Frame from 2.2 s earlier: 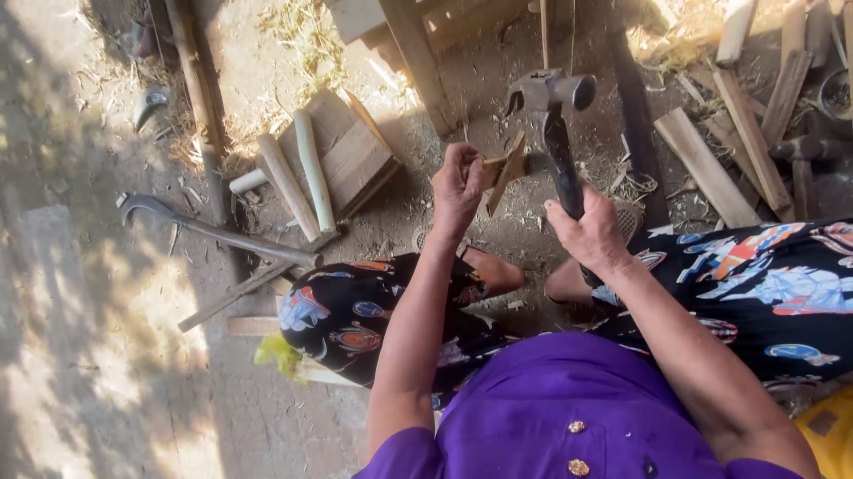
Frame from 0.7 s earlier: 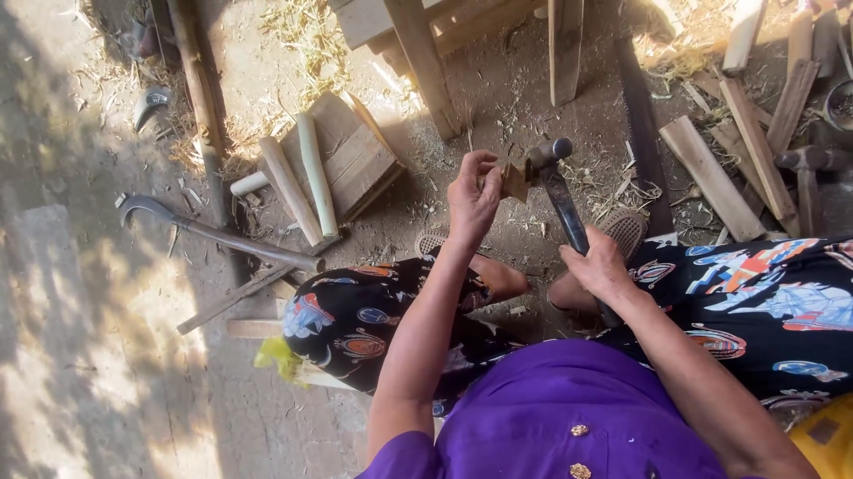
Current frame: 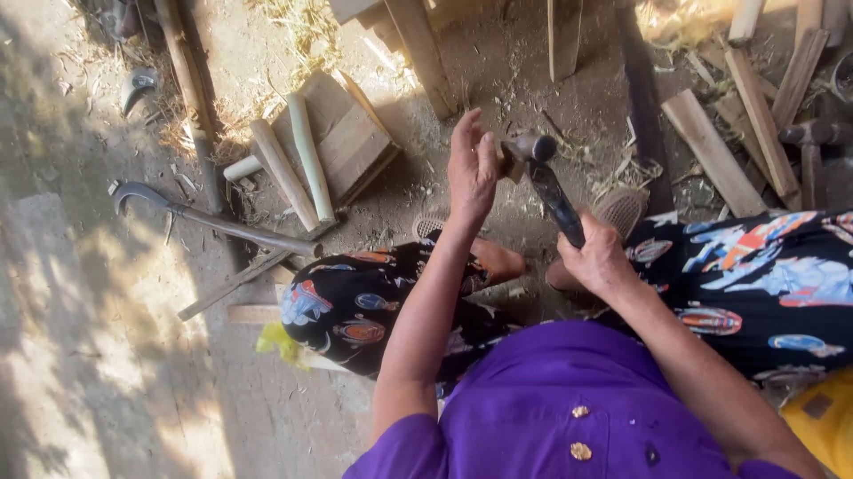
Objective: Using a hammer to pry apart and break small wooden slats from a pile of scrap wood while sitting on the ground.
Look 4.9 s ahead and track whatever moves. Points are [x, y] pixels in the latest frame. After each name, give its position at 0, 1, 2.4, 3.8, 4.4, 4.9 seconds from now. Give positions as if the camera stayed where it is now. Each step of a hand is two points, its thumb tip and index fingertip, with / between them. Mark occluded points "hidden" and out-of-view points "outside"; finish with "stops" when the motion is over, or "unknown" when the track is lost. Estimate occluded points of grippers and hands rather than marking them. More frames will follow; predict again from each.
claw hammer with black handle: [549, 190] [573, 216] [556, 175] [536, 181] stops
short wooden slat: [512, 162] [510, 161] [486, 181] stops
wooden slat with nail holes and a saw cut: [501, 162] [495, 159] [475, 170] [474, 192] stops
left hand: [484, 136]/[476, 110] [474, 133]/[463, 104] [476, 131]/[464, 119] [425, 136]/[421, 147] [429, 129]/[423, 134] [432, 136]/[423, 139]
right hand: [557, 235]/[566, 231] [587, 268]/[596, 266] [558, 208]/[571, 200] [522, 211]/[524, 198] [513, 209]/[515, 193] [510, 207]/[510, 193]

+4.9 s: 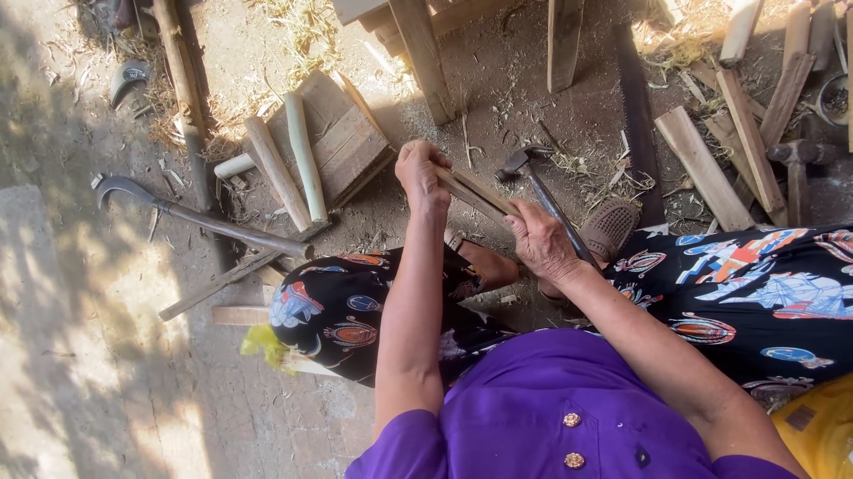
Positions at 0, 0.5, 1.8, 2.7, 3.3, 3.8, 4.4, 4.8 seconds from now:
claw hammer with black handle: [545, 197] [545, 197] [549, 187] [495, 172] [508, 181] [517, 186] [515, 190] [503, 184]
short wooden slat: [482, 193] [479, 185] [488, 139] [469, 186] [460, 194] [478, 188] stops
wooden slat with nail holes and a saw cut: [476, 201] [476, 197] [485, 166] [496, 168] [483, 180] [461, 205] stops
left hand: [434, 144]/[425, 147] [438, 144]/[425, 140] [498, 187]/[474, 154] [479, 199]/[475, 179] [476, 197]/[476, 172] [477, 151]/[457, 126] [510, 167]/[492, 168] [524, 186]/[522, 189]
right hand: [510, 217]/[509, 203] [515, 208]/[509, 207] [552, 225]/[559, 218] [504, 189]/[511, 199] [517, 195]/[517, 210] [517, 205]/[526, 211] [517, 220]/[521, 228] [518, 239]/[531, 218]

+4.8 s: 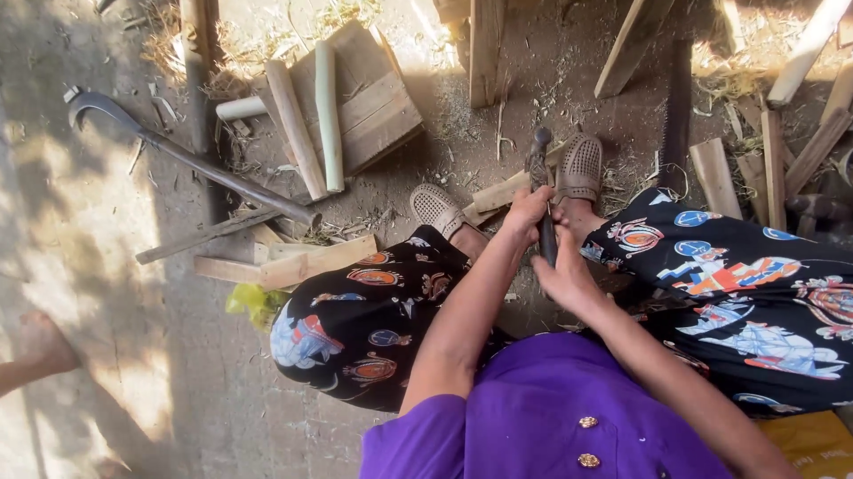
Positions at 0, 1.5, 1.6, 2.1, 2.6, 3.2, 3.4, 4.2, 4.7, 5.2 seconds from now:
claw hammer with black handle: [542, 193] [537, 174] [524, 148] [543, 130] [540, 169] [547, 212] [535, 218] [531, 210] [522, 209] [511, 163]
left hand: [552, 188]/[546, 190] [541, 163]/[558, 148] [559, 139]/[583, 127] [584, 137]/[602, 126] [609, 143]/[619, 142] [550, 180]/[533, 160] [540, 199]/[528, 177] [510, 184]/[510, 173] [557, 178]/[560, 170] [548, 179]/[567, 167]
right hand: [543, 252]/[558, 229] [548, 220]/[535, 215] [588, 189]/[568, 179] [592, 158]/[573, 154] [628, 163]/[619, 148] [553, 263]/[554, 244] [545, 265]/[551, 234] [533, 257]/[522, 243] [514, 228]/[503, 220] [507, 154]/[496, 161]

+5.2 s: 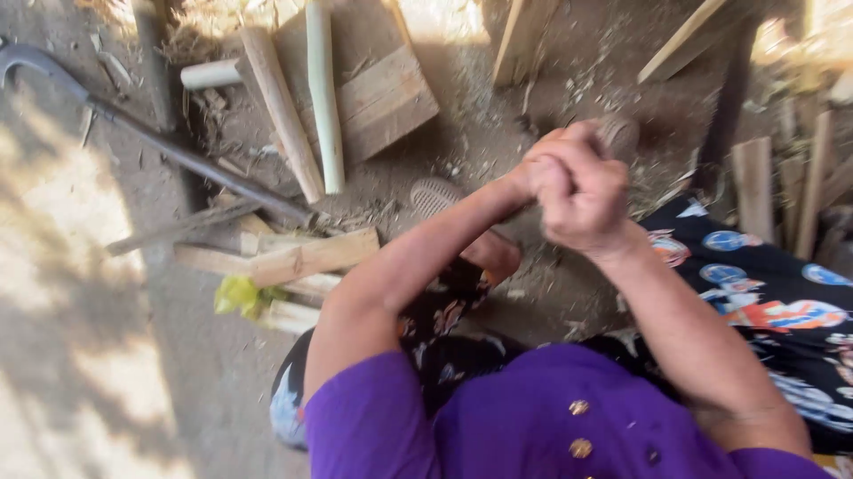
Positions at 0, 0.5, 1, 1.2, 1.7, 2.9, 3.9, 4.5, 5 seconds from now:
claw hammer with black handle: [536, 140] [561, 157] [589, 177] [586, 178] [575, 198] [693, 288] [580, 207] [556, 202] [575, 188]
short wooden slat: [507, 167] [495, 170] [507, 202] [497, 180] [445, 106] [513, 147] [514, 136] [511, 135] [517, 129]
left hand: [571, 149]/[596, 135] [583, 117]/[589, 134] [554, 154]/[538, 136] [487, 201]/[487, 165] [450, 133]/[442, 105] [510, 128]/[544, 124] [510, 175]/[504, 140] [516, 178]/[503, 146] [518, 165]/[513, 139]
right hand: [546, 151]/[529, 155] [539, 130]/[539, 175] [626, 147]/[604, 141] [619, 185]/[605, 177] [593, 252]/[598, 222] [646, 326]/[653, 309] [568, 231]/[572, 221] [546, 228]/[560, 207] [562, 218]/[568, 207]

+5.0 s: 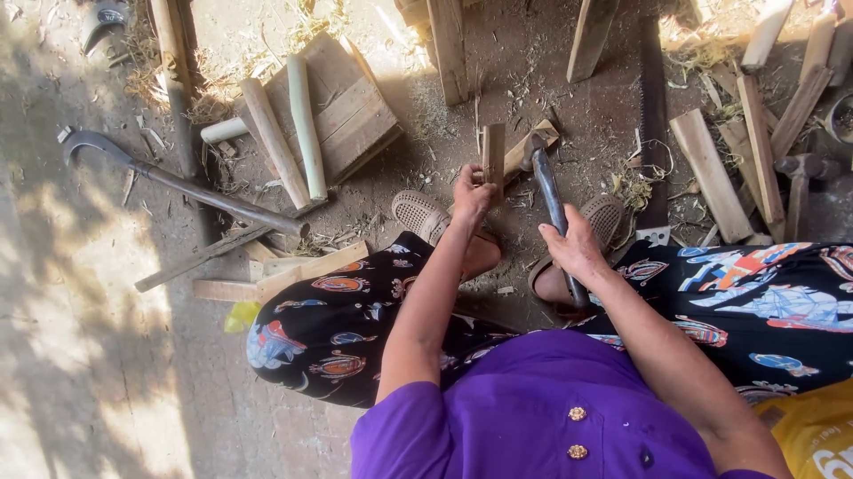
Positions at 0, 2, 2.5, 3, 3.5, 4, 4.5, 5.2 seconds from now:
short wooden slat: [493, 160] [413, 143] stops
wooden slat with nail holes and a saw cut: [525, 149] [479, 141] [423, 255] [465, 267] [457, 229] [592, 216] [596, 208] [588, 259]
long narrow wooden slat: [233, 290] [233, 290] [233, 290] [233, 290] [233, 290] [270, 293] [257, 304] [236, 299]
left hand: [497, 187]/[489, 166] [518, 181]/[485, 159] [422, 276]/[435, 236] [455, 312]/[483, 255] [365, 345]/[328, 329] [355, 282]/[307, 300] [349, 325]/[305, 328] [308, 300]/[257, 281]

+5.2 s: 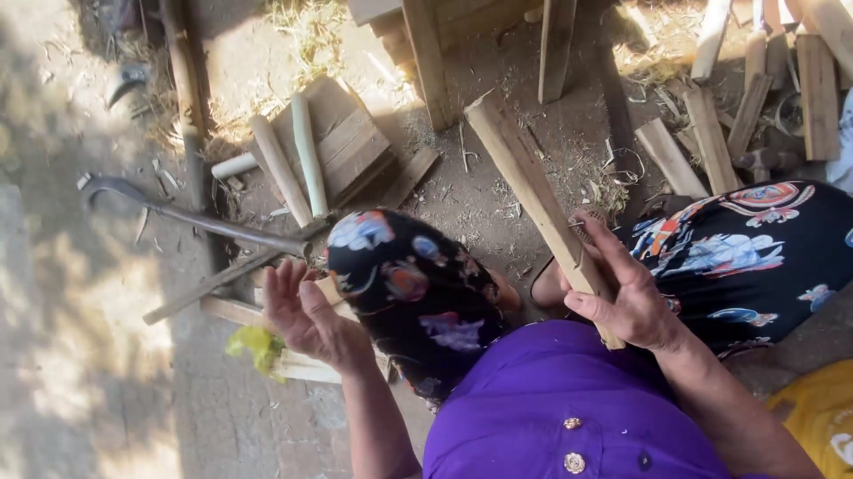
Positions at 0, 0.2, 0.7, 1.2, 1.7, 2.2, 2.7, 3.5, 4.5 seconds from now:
wooden slat with nail holes and a saw cut: [540, 213] [499, 223] [426, 196] [441, 160] [443, 173] [456, 164] [464, 152] [464, 166] [454, 148]
wide pale wooden slat: [670, 160] [670, 160] [670, 160] [670, 160] [675, 184] [703, 163] [812, 71] [473, 136] [501, 99]
left hand: [308, 284]/[263, 273] [463, 264]/[415, 166] [364, 161]/[353, 104] [400, 119]/[391, 96] [400, 134]/[399, 129] [394, 109]/[418, 99] [397, 84]/[436, 70] [422, 94]/[442, 82] [387, 91]/[422, 80]
right hand: [568, 301]/[582, 212] [548, 323]/[550, 235] [742, 174]/[755, 157] [677, 175]/[695, 166] [668, 205]/[699, 184] [736, 193]/[741, 184] [833, 180]/[785, 168] [525, 212]/[529, 174] [521, 150]/[529, 121]

